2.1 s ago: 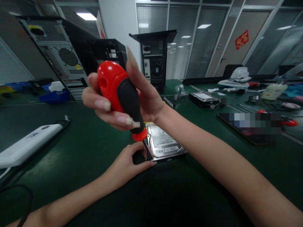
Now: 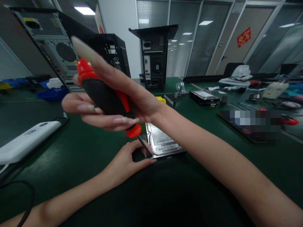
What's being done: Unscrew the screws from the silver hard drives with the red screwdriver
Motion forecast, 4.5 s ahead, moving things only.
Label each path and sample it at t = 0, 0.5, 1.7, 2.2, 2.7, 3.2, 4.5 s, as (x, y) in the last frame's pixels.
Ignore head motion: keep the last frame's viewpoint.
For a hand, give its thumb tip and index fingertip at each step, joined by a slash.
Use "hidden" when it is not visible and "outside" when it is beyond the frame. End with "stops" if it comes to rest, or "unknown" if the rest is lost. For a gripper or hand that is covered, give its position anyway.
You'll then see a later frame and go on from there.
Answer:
red and black screwdriver: (115, 106) hidden hidden (115, 103) (117, 102) (119, 102) (195, 125)
left hand: (154, 159)/(151, 154) (155, 159)/(152, 154) (155, 159)/(152, 155) (155, 159)/(152, 154) (155, 159)/(152, 155) (155, 159)/(151, 154) (154, 160)/(142, 153)

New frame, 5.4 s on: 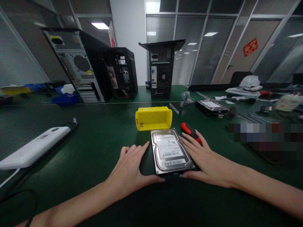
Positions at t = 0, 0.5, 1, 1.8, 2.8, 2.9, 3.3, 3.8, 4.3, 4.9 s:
red and black screwdriver: (195, 136) (195, 136) (195, 136) (171, 162) (211, 146) (212, 146) (212, 147) stops
silver hard drive with white label: (170, 151) (151, 156) (106, 154) (106, 145) stops
left hand: (161, 180)/(152, 143) (138, 182)/(137, 158) (88, 170)/(92, 154) (91, 184)/(74, 154) (158, 134)/(163, 132) (157, 134)/(162, 133) (152, 131)/(156, 129) (150, 133)/(151, 134) (147, 126)/(149, 126) (142, 121)/(142, 123)
right hand: (186, 175)/(176, 140) (160, 185)/(155, 145) (101, 182)/(117, 141) (169, 171)/(163, 147) (215, 150)/(213, 148) (216, 150)/(214, 149) (217, 152)/(213, 149) stops

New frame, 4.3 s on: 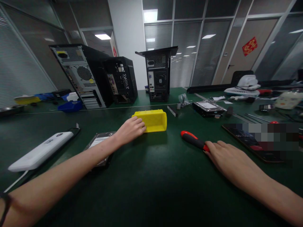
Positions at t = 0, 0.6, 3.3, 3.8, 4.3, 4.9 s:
red and black screwdriver: (202, 146) (202, 146) (186, 142) stops
silver hard drive with QR code label: (208, 107) (208, 107) (206, 106) (186, 152) (177, 166) (165, 171)
left hand: (143, 129)/(144, 129) (138, 123)/(139, 125) unknown
right hand: (210, 153)/(206, 146) (209, 153)/(206, 147) (205, 111)/(216, 100) (191, 168)/(192, 135) (188, 203)/(189, 153) (171, 206)/(175, 149)

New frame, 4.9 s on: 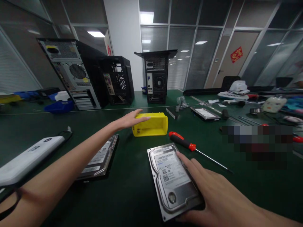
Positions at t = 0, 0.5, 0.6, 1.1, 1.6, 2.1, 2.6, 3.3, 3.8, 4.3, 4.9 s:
yellow plastic bin: (150, 124) (160, 125) stops
left hand: (149, 117)/(143, 110) (157, 118)/(153, 117) (157, 118)/(154, 117) (159, 159)/(157, 143) (162, 159)/(157, 143) (162, 159)/(158, 145) (158, 155)/(156, 144) (153, 151)/(154, 151) (152, 151)/(154, 152) (150, 148)/(151, 149) (154, 154)/(150, 141)
right hand: (183, 216)/(180, 154) (183, 217)/(176, 153) (189, 210)/(177, 151) (170, 141)/(167, 139) (151, 135)/(152, 130) (150, 136)/(150, 131) (157, 135)/(156, 135) (158, 150)/(155, 148) (159, 150)/(153, 143) (167, 140)/(163, 137) (165, 149)/(160, 148)

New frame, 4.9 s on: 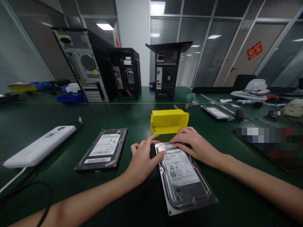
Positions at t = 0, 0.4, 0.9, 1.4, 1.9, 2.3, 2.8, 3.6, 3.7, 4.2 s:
left hand: (165, 151)/(160, 137) (165, 151)/(161, 138) (164, 151)/(162, 140) (164, 151)/(163, 141) (163, 151)/(163, 141) (162, 141)/(159, 134) (161, 143)/(158, 133) (159, 135)/(153, 122) (159, 136)/(153, 123) (160, 140)/(153, 125)
right hand: (176, 146)/(170, 145) (183, 140)/(177, 136) (191, 142)/(182, 137) (190, 141)/(183, 137) (188, 143)/(183, 142) (184, 139)/(181, 137) (183, 141)/(179, 140) (185, 141)/(181, 140) stops

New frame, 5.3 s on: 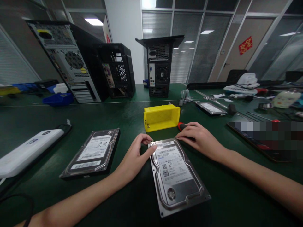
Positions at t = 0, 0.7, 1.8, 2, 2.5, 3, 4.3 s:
left hand: (155, 145)/(153, 142) (157, 148)/(156, 139) (157, 148)/(154, 135) (157, 148)/(154, 135) (157, 148)/(155, 136) (156, 148)/(156, 136) (158, 150)/(157, 138)

